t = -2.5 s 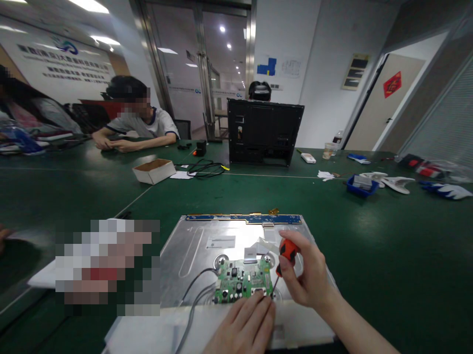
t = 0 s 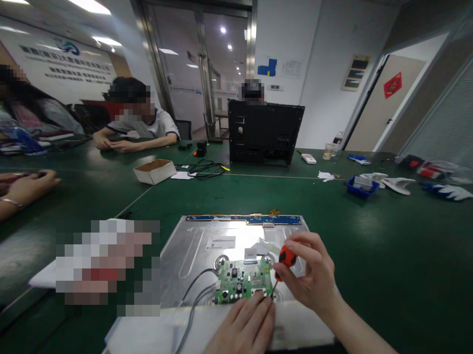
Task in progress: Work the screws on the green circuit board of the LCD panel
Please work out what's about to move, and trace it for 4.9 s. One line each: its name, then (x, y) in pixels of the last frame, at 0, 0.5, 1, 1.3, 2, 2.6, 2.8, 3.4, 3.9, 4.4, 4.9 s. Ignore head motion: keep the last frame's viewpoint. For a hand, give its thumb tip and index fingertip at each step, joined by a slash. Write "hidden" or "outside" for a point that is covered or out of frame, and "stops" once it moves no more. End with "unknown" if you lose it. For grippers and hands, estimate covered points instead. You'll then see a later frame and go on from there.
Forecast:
right hand: (280, 261)/(283, 247) (287, 263)/(283, 244) (287, 254)/(280, 242) (280, 260)/(284, 243) (288, 265)/(292, 244) (281, 262)/(285, 244) (277, 259)/(279, 245) (276, 264)/(283, 244) (282, 256)/(277, 241) (280, 255)/(282, 242) (281, 259)/(286, 242)

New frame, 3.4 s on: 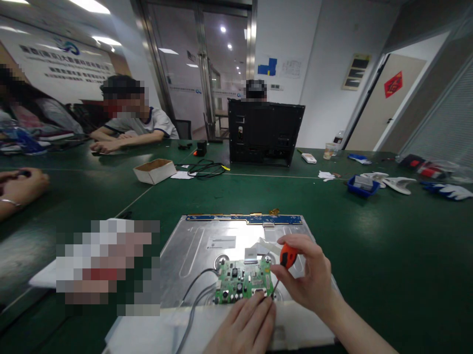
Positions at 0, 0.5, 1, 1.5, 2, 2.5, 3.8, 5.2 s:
right hand: (277, 264)/(284, 244) (282, 255)/(278, 241) (281, 255)/(283, 242) (282, 259)/(286, 241) (291, 261)/(288, 242) (284, 261)/(286, 246) stops

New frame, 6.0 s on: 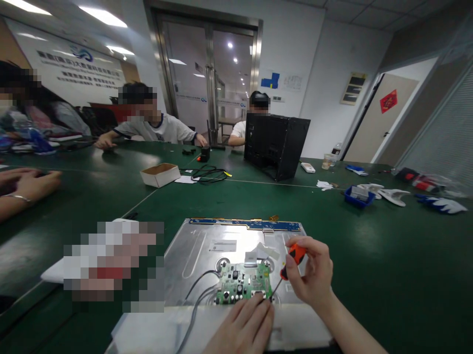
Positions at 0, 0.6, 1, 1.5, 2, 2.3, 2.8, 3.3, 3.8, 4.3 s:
orange and black screwdriver: (289, 265) (285, 266) (280, 263) (282, 264) (285, 267) (283, 263) stops
left hand: outside/(273, 312) outside/(272, 312) outside/(272, 313) outside/(273, 314) (278, 348)/(274, 313) outside/(274, 314) (260, 313)/(270, 293) (267, 304)/(269, 299) (271, 307)/(276, 299) (271, 308)/(274, 297)
right hand: (289, 258)/(294, 246) (284, 258)/(288, 247) (287, 260)/(284, 243) (285, 259)/(285, 242) (282, 263)/(291, 245) (289, 265)/(288, 244) (284, 261)/(281, 245) (283, 260)/(282, 245) (282, 268)/(285, 249) (284, 264)/(284, 244)

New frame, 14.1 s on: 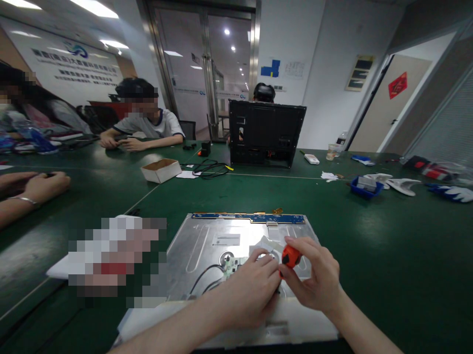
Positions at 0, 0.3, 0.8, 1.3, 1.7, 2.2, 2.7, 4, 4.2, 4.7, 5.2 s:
orange and black screwdriver: (287, 264) (288, 263) (289, 264) (288, 263) (291, 265) (296, 267) (309, 248) (296, 254) (308, 251) (343, 243) (356, 224)
LCD panel with green circuit board: (243, 269) (243, 269) (243, 269) (243, 269) (243, 269) (243, 269) (243, 269) (271, 266) (289, 263) (319, 256) (349, 245)
left hand: (276, 297)/(279, 292) (276, 294)/(278, 289) (278, 293)/(278, 289) (278, 294)/(278, 291) (279, 294)/(284, 288) (276, 297)/(280, 290) (276, 298)/(280, 279) (211, 291)/(219, 264) (236, 297)/(239, 261) (283, 293)/(273, 256) (317, 265)/(304, 247)
right hand: (287, 262)/(284, 241) (292, 266)/(285, 239) (294, 264)/(286, 240) (294, 264)/(284, 240) (293, 263)/(287, 245) (295, 264)/(294, 246) (309, 243)/(313, 225) (294, 252)/(294, 257) (306, 249)/(305, 253) (345, 246)/(336, 244) (351, 225)/(350, 230)

